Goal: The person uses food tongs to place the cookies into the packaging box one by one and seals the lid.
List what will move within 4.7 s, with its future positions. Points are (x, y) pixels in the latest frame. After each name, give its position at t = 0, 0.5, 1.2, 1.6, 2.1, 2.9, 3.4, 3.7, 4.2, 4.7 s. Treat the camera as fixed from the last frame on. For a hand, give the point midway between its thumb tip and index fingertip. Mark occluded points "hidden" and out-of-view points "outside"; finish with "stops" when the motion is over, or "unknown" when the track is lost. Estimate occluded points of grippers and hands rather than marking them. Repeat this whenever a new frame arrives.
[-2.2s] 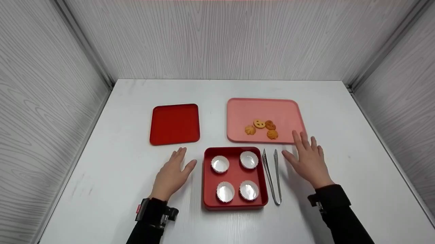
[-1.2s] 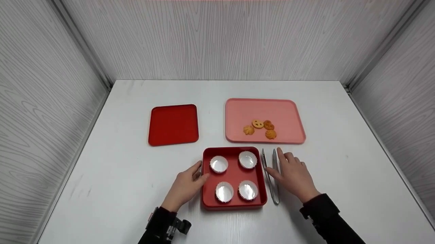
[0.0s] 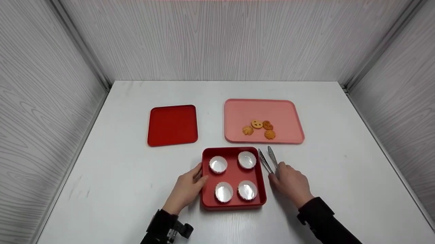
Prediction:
metal food tongs: (273, 171) (283, 162) (288, 145) (285, 143) (284, 141) (287, 140) (288, 139) (289, 140) (291, 140) (285, 142)
right hand: (272, 172) (280, 160) (282, 147) (280, 144) (282, 142) (285, 139) (286, 140) (287, 140) (288, 140) (283, 141)

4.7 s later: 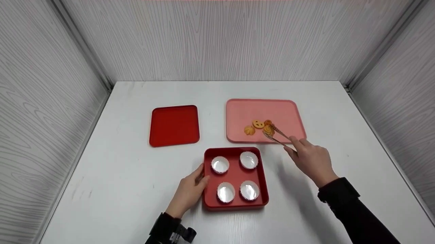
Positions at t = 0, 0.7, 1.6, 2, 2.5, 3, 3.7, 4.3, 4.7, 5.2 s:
metal food tongs: (287, 142) (269, 165) (265, 165) (266, 164) (275, 155) (284, 147) (291, 139) (290, 139) (289, 139) (286, 133)
round swirl cookie: (268, 131) (249, 157) (248, 161) stops
right hand: (285, 141) (268, 163) (264, 164) (266, 162) (273, 154) (283, 145) (290, 140) (288, 140) (286, 140) (282, 135)

